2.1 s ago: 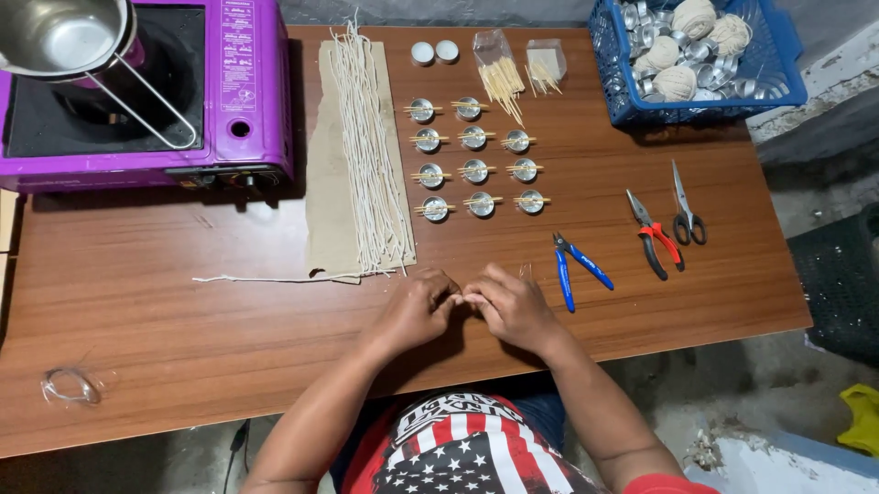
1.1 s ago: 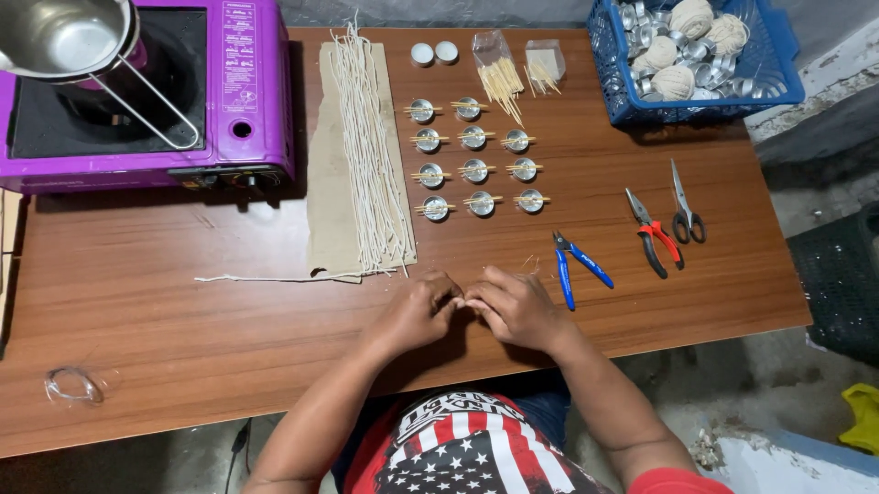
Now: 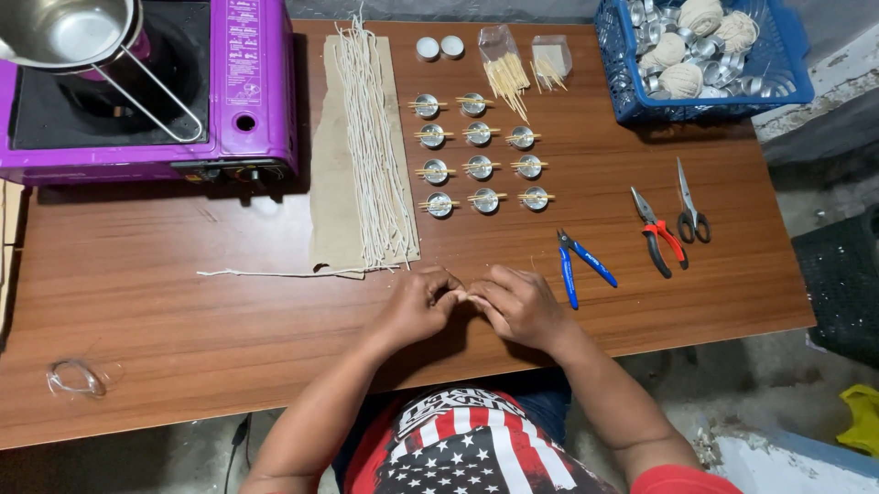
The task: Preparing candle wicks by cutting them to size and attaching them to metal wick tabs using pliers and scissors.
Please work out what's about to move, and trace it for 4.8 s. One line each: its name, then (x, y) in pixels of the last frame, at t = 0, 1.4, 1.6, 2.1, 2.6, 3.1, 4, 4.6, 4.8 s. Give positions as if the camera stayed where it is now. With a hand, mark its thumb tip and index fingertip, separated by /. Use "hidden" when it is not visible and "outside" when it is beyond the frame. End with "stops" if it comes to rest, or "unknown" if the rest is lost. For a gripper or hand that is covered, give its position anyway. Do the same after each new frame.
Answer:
wire-bound wooden toothpicks: (466, 294) (473, 289) (474, 292) (474, 293) (463, 312) (476, 292) (471, 297) (476, 288) (477, 284)
left hand: (460, 296)/(459, 297) (466, 292)/(467, 294) (472, 304)/(471, 304) (472, 307)/(470, 305) (470, 303)/(469, 304) (470, 297)/(470, 279) (473, 303)/(479, 303) (477, 299)/(470, 291) (476, 295)/(470, 290)
right hand: (472, 297)/(473, 296) (475, 297)/(475, 294) (485, 300)/(483, 287) (477, 288)/(474, 291) (474, 295)/(475, 305) (486, 282)/(486, 287) (474, 290)/(474, 295) (485, 279)/(484, 282) (484, 278)/(482, 280)

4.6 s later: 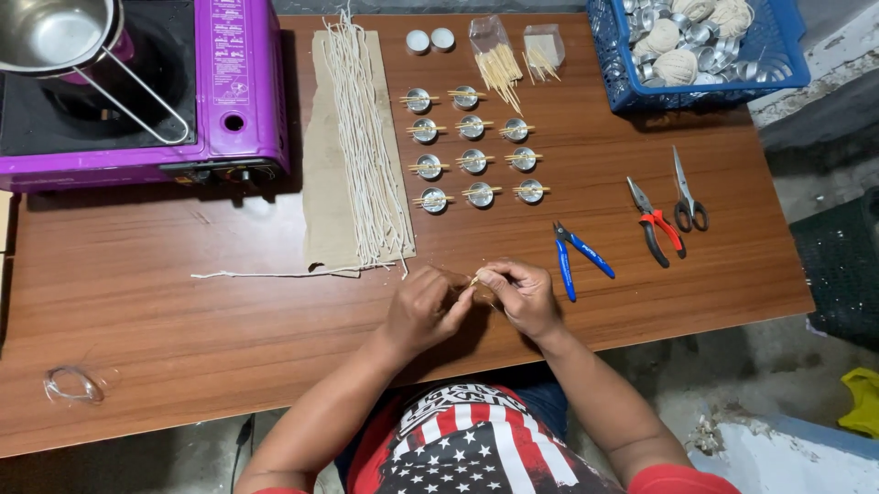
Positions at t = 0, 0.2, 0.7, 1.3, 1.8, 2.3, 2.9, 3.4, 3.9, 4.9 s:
wire-bound wooden toothpicks: (472, 283) (473, 279) (470, 280) (468, 273) (464, 266) (466, 266) (466, 269) (468, 270) (465, 266) (454, 259)
blue-handled wire cutters: (575, 252) (575, 252) (575, 252) (575, 252) (572, 248) (497, 321) (495, 315) (492, 316) (577, 268) (571, 230)
left hand: (474, 294)/(466, 286) (472, 290)/(466, 284) (466, 285)/(465, 285) (465, 286)/(467, 282) (461, 274)/(463, 268) (467, 277)/(467, 269) (465, 277)/(465, 270) (465, 279)/(466, 274) (463, 275)/(465, 270) (452, 269)/(454, 263)
right hand: (481, 273)/(480, 277) (480, 273)/(478, 275) (476, 273)/(476, 277) (501, 264)/(496, 247) (557, 269)/(589, 239) (509, 318)/(483, 315) (503, 309)/(480, 306) (499, 311)/(479, 309) (571, 277)/(578, 261) (554, 238)/(554, 230)

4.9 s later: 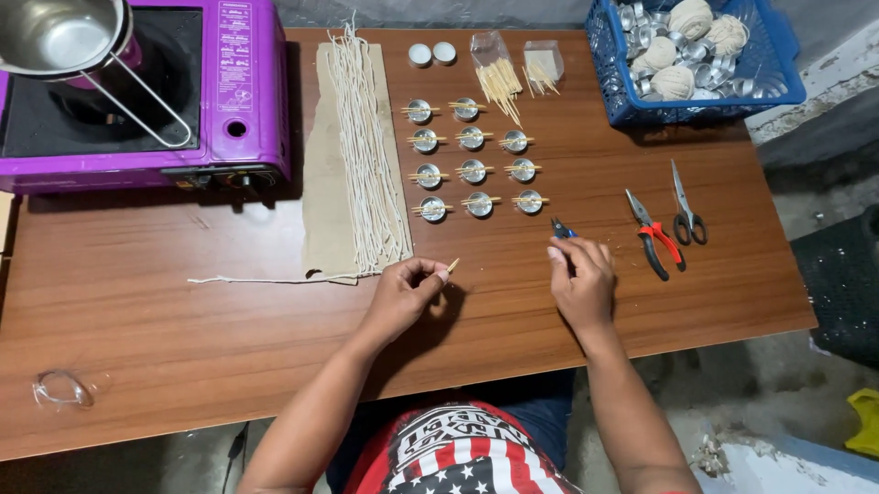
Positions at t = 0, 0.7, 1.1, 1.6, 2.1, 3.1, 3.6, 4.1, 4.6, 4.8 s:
right hand: (551, 249)/(551, 241) (465, 271)/(465, 272) (465, 273)/(465, 276) (463, 283)/(460, 272) (463, 279)/(463, 275) (474, 269)/(468, 267) stops

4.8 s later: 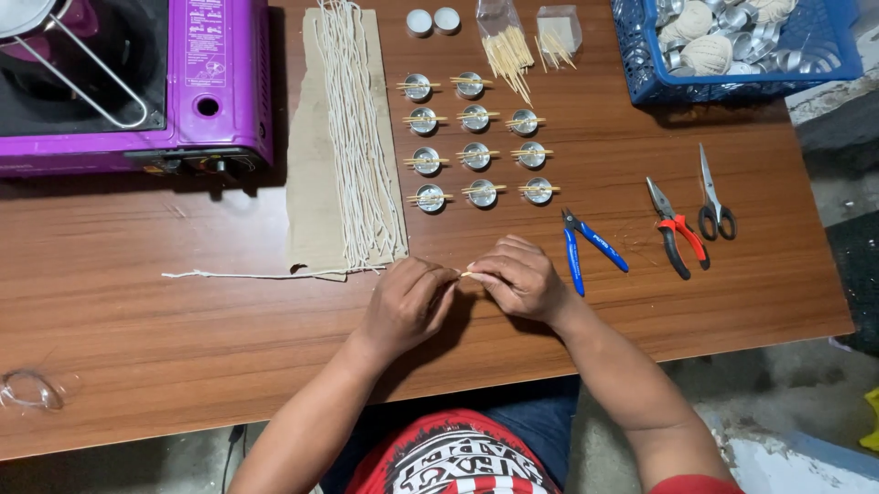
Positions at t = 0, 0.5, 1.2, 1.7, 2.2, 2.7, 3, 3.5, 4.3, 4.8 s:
wire-bound wooden toothpicks: (466, 274) (451, 259) (454, 257) (447, 254) (451, 256) (450, 255) (441, 248) (444, 253) (451, 279) (456, 291)
red and black needle-nose pliers: (673, 224) (672, 226) (707, 223) (539, 290) (491, 297) (489, 296) (486, 284) (489, 282) (498, 289) (497, 294)
left hand: (457, 282)/(454, 276) (441, 271)/(444, 262) (448, 269)/(446, 261) (442, 267)/(440, 255) (453, 268)/(446, 260) (452, 266)/(447, 260) (442, 260)/(438, 255) (443, 264)/(442, 260) (447, 290)/(449, 287) (451, 302)/(454, 297)
right hand: (473, 274)/(469, 272) (683, 236)/(690, 236) (695, 242)/(710, 245) (532, 321)/(541, 308) (484, 326)/(496, 315) (489, 306)/(500, 308) (477, 293)/(504, 296) (485, 288)/(502, 298) (494, 304)/(507, 300) (500, 304)/(509, 304)

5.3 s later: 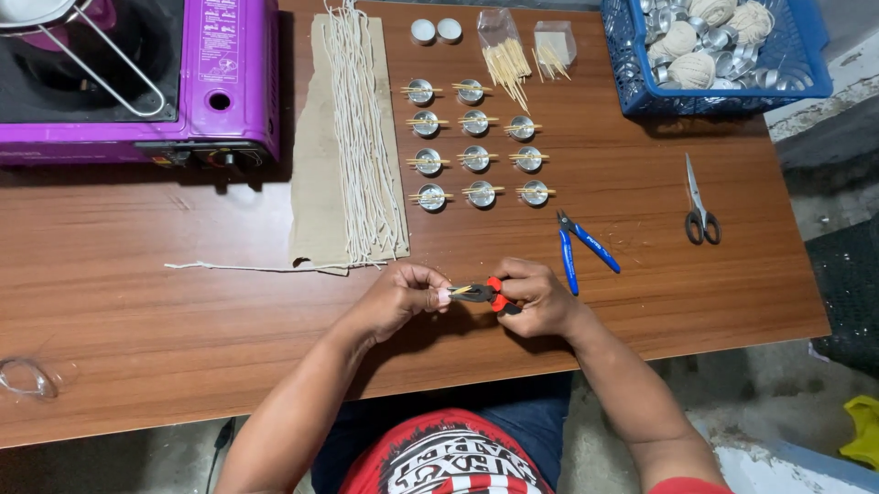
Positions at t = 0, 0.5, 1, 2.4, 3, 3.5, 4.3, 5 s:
wire-bound wooden toothpicks: (457, 291) (458, 291) (459, 290) (453, 255) stops
red and black needle-nose pliers: (496, 294) (496, 296) (496, 294) (494, 277) (495, 279) (488, 283) (495, 277) (497, 276)
left hand: (452, 300)/(454, 296) (454, 302)/(456, 298) (453, 301)/(456, 295) (447, 265)/(447, 260) stops
right hand: (500, 301)/(512, 309) (496, 304)/(514, 311) (496, 301)/(514, 309) (483, 295)/(509, 297) (481, 297)/(507, 299) (477, 302)/(502, 304) (483, 295)/(506, 299) (483, 298)/(508, 297)

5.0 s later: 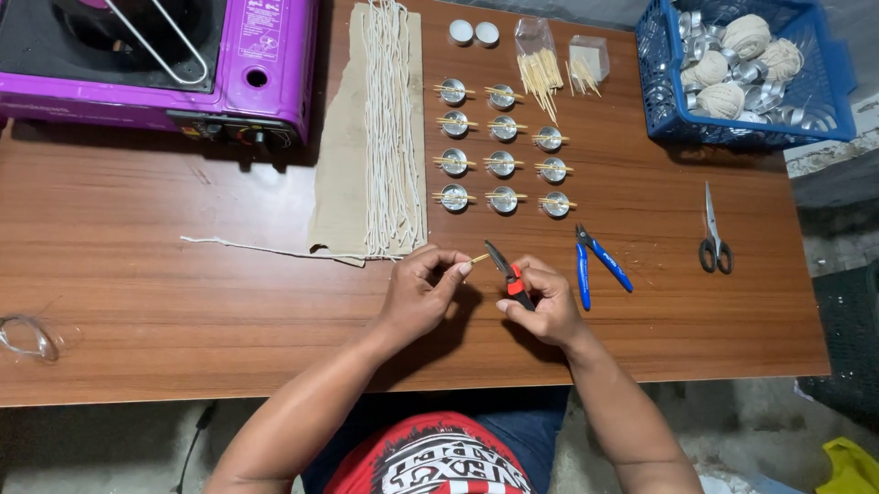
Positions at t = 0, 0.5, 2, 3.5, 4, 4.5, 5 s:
right hand: (499, 303)/(524, 305) (497, 301)/(520, 304) (493, 308)/(517, 310) (493, 299)/(516, 300) (489, 301)/(505, 299) (494, 297)/(517, 306) (492, 302)/(519, 309)

